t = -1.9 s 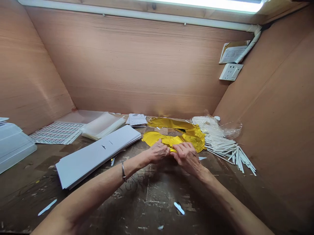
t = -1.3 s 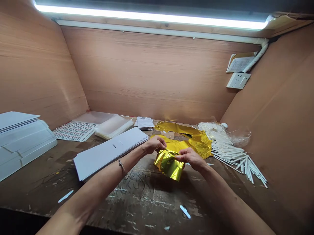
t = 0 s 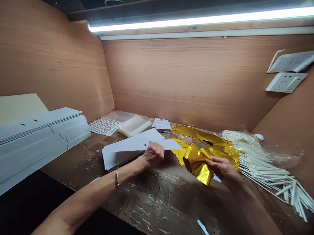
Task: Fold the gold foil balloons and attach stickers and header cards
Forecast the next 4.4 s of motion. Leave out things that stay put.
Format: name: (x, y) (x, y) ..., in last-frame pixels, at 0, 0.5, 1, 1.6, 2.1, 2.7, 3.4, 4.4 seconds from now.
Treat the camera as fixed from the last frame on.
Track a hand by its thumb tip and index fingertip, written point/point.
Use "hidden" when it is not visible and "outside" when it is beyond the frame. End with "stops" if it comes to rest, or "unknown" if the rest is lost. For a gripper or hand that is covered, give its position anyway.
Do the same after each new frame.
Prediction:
gold foil balloon: (198, 163) (196, 174) (196, 174) (197, 174) (196, 174) hidden hidden hidden
white header card: (145, 145) (185, 159) (186, 161) (184, 159) (188, 163) (200, 171) (200, 172) (166, 156)
left hand: (160, 152)/(160, 150) (180, 166)/(181, 160) (174, 141)/(168, 145) (169, 144)/(168, 147) (184, 150)/(185, 150) (203, 201)/(206, 176) (185, 156)/(182, 158) (142, 128)/(141, 126)
right hand: (205, 160)/(204, 161) (203, 173)/(206, 176) (203, 174)/(206, 176) (203, 173)/(205, 176) (203, 172)/(208, 174) (208, 169)/(211, 174) (202, 170)/(202, 171) (172, 156)/(168, 155)

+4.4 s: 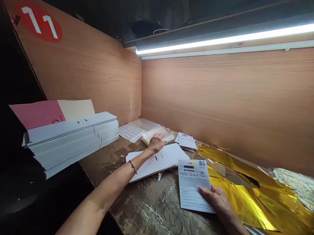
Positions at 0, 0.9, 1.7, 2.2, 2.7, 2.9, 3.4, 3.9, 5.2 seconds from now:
white header card: (195, 185) (212, 174) (264, 200) (287, 225) outside outside (240, 232) (234, 221) (232, 188)
clear plastic bag: (156, 134) (172, 144) (230, 195) (225, 189) (226, 187) (219, 180) (222, 177) (227, 182) (238, 194)
left hand: (167, 142)/(165, 140) (176, 154)/(176, 155) (225, 195)/(217, 193) (216, 190)/(214, 189) (216, 189)/(214, 192) (212, 187)/(211, 192) (217, 188)/(214, 189) (218, 184)/(215, 181) (234, 195)/(230, 186)
right hand: (201, 187)/(194, 183) (216, 180)/(212, 179) (273, 210)/(264, 200) (300, 234)/(286, 225) outside outside outside/(243, 226) (248, 229)/(239, 214) (244, 222)/(245, 224)

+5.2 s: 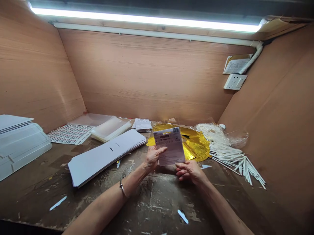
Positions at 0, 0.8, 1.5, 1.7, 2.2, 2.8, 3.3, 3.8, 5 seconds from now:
white header card: (169, 146) (172, 153) (171, 151) (171, 151) (171, 147) (169, 148) (168, 149) (168, 153) (168, 156)
clear plastic bag: (169, 148) (172, 154) (171, 154) (171, 153) (171, 149) (169, 150) (168, 151) (169, 155) (169, 159)
white straw: hidden hidden (249, 168) (251, 168) (229, 168) (189, 163) (185, 165) (184, 165) hidden
left hand: (169, 150)/(168, 145) (170, 165)/(171, 159) (175, 165)/(173, 160) (175, 163)/(173, 160) (176, 155)/(171, 159) (176, 158)/(173, 159) (171, 162)/(174, 160) (171, 167)/(174, 165) (176, 163)/(178, 158)
right hand: (176, 163)/(178, 164) (178, 162)/(176, 164) (243, 172)/(249, 176) (245, 173)/(247, 176) (243, 173)/(239, 174) (199, 173)/(196, 176) (191, 178)/(189, 179) (188, 165)/(187, 169) (184, 167)/(183, 167)

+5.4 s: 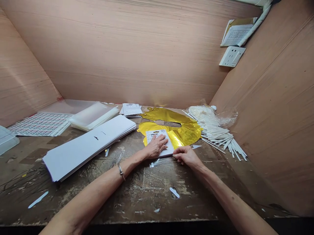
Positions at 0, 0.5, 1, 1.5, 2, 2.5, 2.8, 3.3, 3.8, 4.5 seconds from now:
white header card: (160, 143) (158, 138) (157, 138) (152, 139) (151, 137) (150, 136) (151, 136) (151, 135) (149, 133) (151, 141)
clear plastic bag: (160, 145) (158, 139) (157, 139) (152, 140) (151, 137) (150, 137) (151, 137) (151, 135) (149, 133) (151, 142)
left hand: (167, 147)/(169, 143) (150, 137)/(152, 147) (155, 140)/(160, 142) (156, 144)/(158, 141) (153, 143)/(156, 141) (153, 142)/(156, 139) (153, 142)/(157, 140) (152, 141)/(155, 139) (146, 137)/(150, 137) (152, 157)/(150, 157)
right hand: (174, 156)/(174, 155) (177, 142)/(176, 140) (176, 144)/(174, 143) (159, 154)/(158, 155) (159, 157)/(160, 160) (158, 156)/(156, 156) (158, 155)/(158, 158) (157, 156)/(155, 158) (182, 150)/(181, 148) (166, 151)/(165, 154)

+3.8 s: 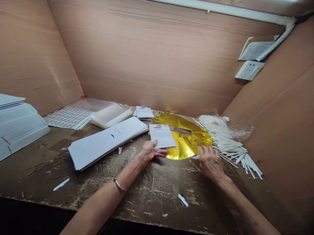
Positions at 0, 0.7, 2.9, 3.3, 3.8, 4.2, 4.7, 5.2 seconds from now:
white header card: (162, 136) (164, 145) hidden (145, 111) (143, 110) stops
clear plastic bag: (162, 137) (164, 146) hidden (145, 111) (143, 110) stops
gold foil balloon: (194, 140) (194, 140) (186, 139) (186, 140) (185, 144) (185, 142) (189, 132) (193, 111)
left hand: (158, 140)/(160, 141) (162, 161)/(160, 161) unknown
right hand: (193, 159)/(191, 156) (176, 157)/(175, 159) (165, 118)/(165, 121) (183, 128)/(180, 129) (200, 138)/(198, 132) (200, 133)/(199, 135) (206, 113)/(207, 116) (221, 77)/(229, 79)

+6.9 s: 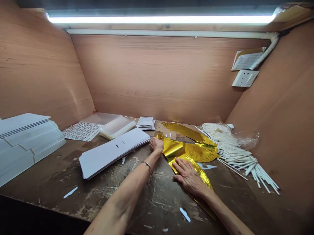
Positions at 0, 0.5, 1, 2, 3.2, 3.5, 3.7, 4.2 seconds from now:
gold foil balloon: (181, 160) (177, 156) (183, 164) (174, 153) (173, 159) (175, 160) (173, 158) (176, 153)
right hand: (174, 176)/(172, 163) (177, 174)/(175, 161) (209, 208)/(199, 198) (175, 146)/(174, 147) (167, 153)/(165, 147) (168, 151)/(165, 147) (173, 146)/(170, 143) (173, 167)/(169, 164)

